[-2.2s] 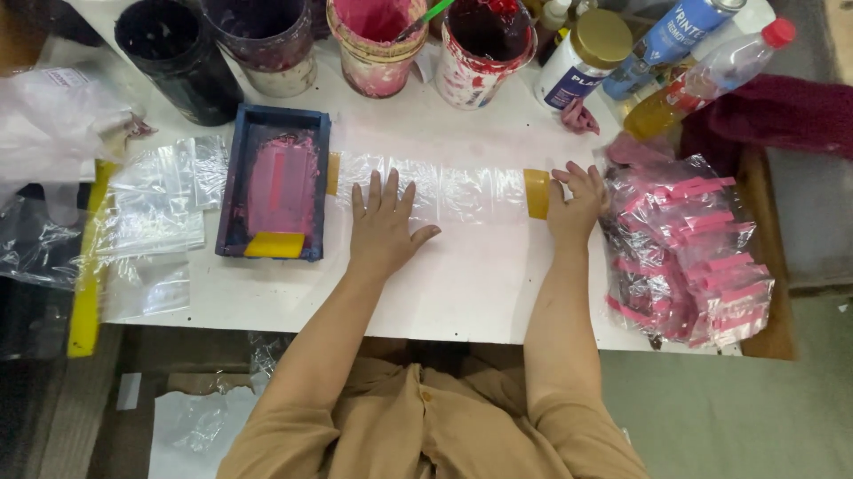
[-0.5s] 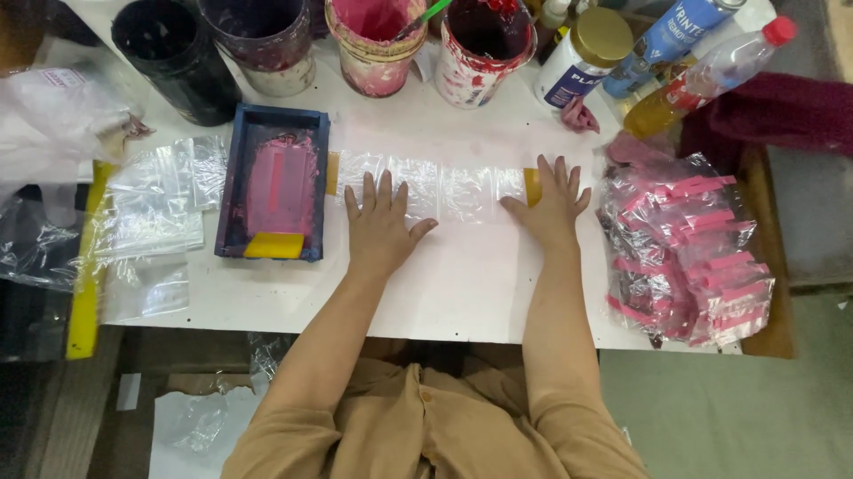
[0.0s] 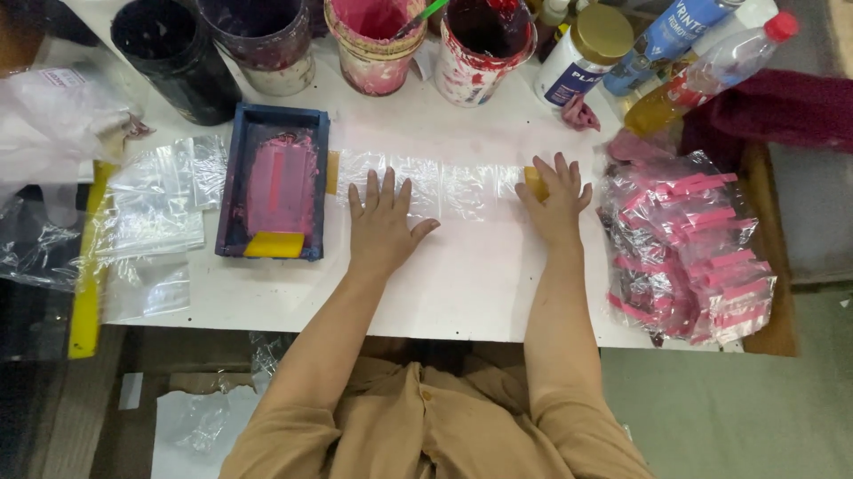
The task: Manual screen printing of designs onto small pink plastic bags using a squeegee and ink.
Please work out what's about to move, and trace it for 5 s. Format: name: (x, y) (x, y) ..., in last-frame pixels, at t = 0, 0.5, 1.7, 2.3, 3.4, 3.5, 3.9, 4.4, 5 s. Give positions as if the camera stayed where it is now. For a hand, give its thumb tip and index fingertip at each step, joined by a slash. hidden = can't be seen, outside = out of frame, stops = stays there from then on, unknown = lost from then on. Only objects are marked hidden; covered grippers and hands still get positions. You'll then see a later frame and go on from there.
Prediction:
left hand: (439, 218)/(406, 184) (438, 218)/(404, 185) (430, 180)/(421, 155) (425, 184)/(417, 158) stops
right hand: (518, 186)/(534, 161) (513, 194)/(527, 170) (433, 183)/(439, 156) (442, 198)/(473, 163) (468, 193)/(515, 157) (457, 209)/(497, 169) (463, 217)/(510, 172) (456, 221)/(501, 175) (444, 158)/(454, 135)

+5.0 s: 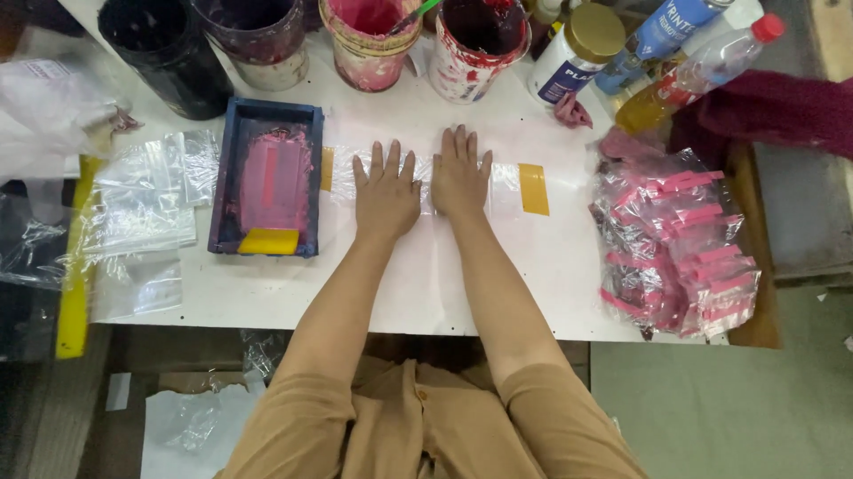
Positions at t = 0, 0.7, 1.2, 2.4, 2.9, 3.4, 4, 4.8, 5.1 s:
left hand: (418, 181)/(411, 155) (419, 182)/(411, 156) (417, 181)/(397, 150) (361, 181)/(364, 148) (360, 182)/(363, 151) (359, 180)/(363, 149) (360, 176)/(362, 145) (451, 225)/(432, 193) (419, 188)/(402, 161)
right hand: (438, 155)/(447, 131) (432, 153)/(455, 128) (426, 162)/(448, 140) (382, 203)/(414, 169) (454, 204)/(493, 176) (432, 190)/(466, 158) (499, 184)/(531, 162) (468, 211)/(491, 178) (466, 197)/(491, 165)

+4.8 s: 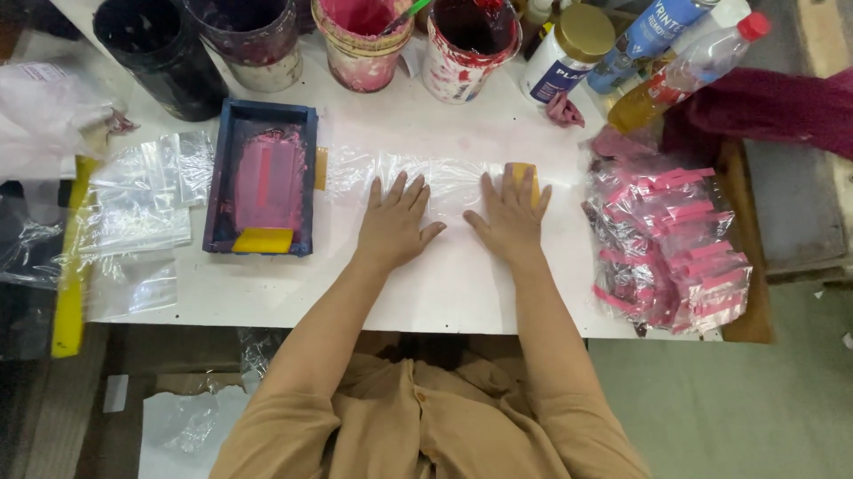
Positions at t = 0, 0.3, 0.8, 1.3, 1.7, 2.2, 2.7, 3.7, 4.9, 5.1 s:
left hand: (445, 224)/(427, 192) (413, 187)/(397, 161) (385, 183)/(365, 157) (410, 197)/(388, 171) (407, 194)/(384, 170) (400, 188)/(386, 168) (387, 185)/(381, 166) (390, 186)/(382, 167) (232, 198)/(209, 194) (230, 200)/(218, 195)
right hand: (462, 210)/(485, 177) (460, 196)/(485, 164) (460, 187)/(488, 160) (518, 175)/(541, 160) (518, 176)/(541, 161) (547, 176)/(562, 159) (520, 178)/(549, 159) (520, 178)/(543, 161) (528, 174)/(548, 157) (527, 174)/(547, 158)

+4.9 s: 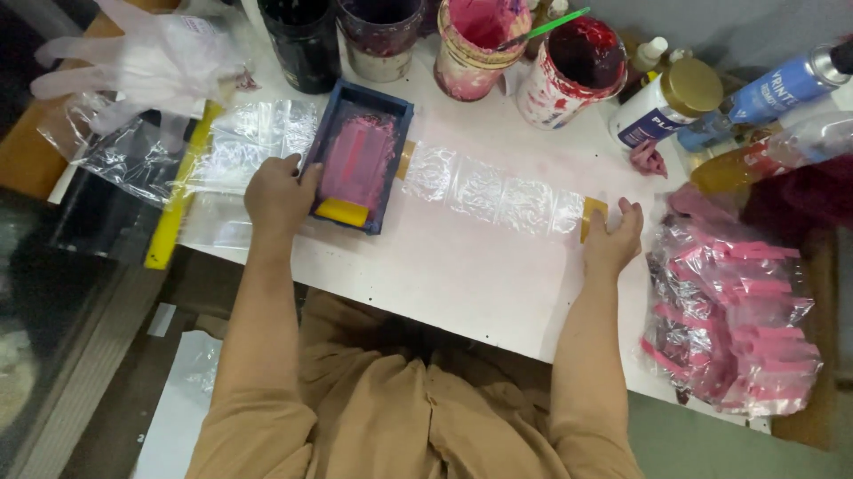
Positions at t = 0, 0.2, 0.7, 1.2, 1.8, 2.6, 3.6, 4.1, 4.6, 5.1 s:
blue screen printing frame with yellow squeegee: (357, 157) (357, 157) (364, 142) (364, 143) (360, 144) (437, 175) (442, 189) stops
left hand: (319, 169)/(299, 162) (316, 171)/(306, 165) (318, 169)/(312, 157) (318, 171)/(312, 159) (315, 171)/(312, 162) (396, 185)/(391, 179) (398, 200)/(397, 191) (396, 188)/(396, 179) stops
right hand: (596, 214)/(620, 202) (595, 214)/(620, 202) (595, 213)/(620, 203) (599, 214)/(623, 203) (599, 214)/(623, 204) (597, 212)/(621, 202) (463, 242)/(468, 226) (463, 230)/(466, 213) (469, 234)/(471, 219) (471, 230)/(472, 214)

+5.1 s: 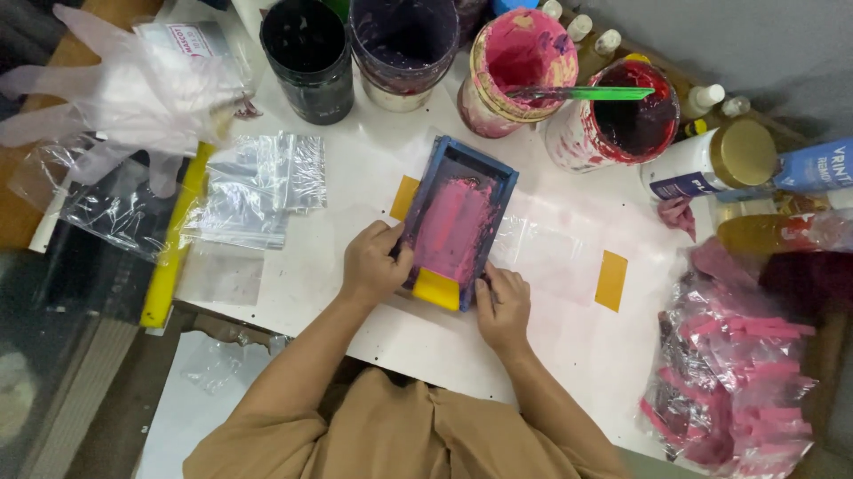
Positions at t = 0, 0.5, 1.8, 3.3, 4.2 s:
left hand: (407, 241)/(404, 227) (408, 242)/(406, 226) (402, 240)/(399, 226) (379, 260)/(426, 180) (384, 265)/(429, 182)
right hand: (479, 281)/(481, 262) (479, 279)/(481, 260) (476, 279)/(480, 252) (474, 274)/(478, 247) (594, 74)/(601, 59)

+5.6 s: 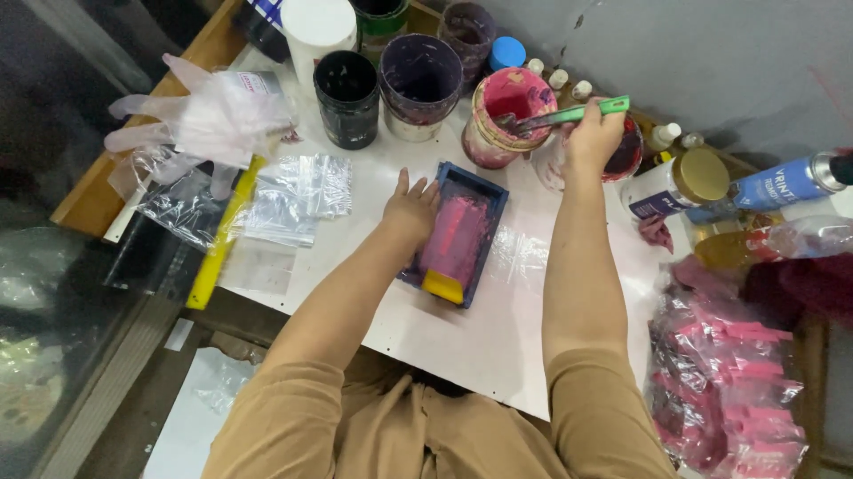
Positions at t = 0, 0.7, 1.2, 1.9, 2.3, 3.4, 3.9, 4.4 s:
green-handled ink spatula: (549, 118) (602, 156) (541, 214) (531, 218) (527, 216) (534, 215) stops
left hand: (399, 243)/(439, 197) (407, 227)/(438, 198) (410, 225)/(438, 197) stops
right hand: (593, 99)/(593, 101) (672, 168)/(673, 168) (594, 223)/(592, 220) (578, 226)/(574, 222) (571, 223)/(569, 220) (579, 222)/(576, 219) stops

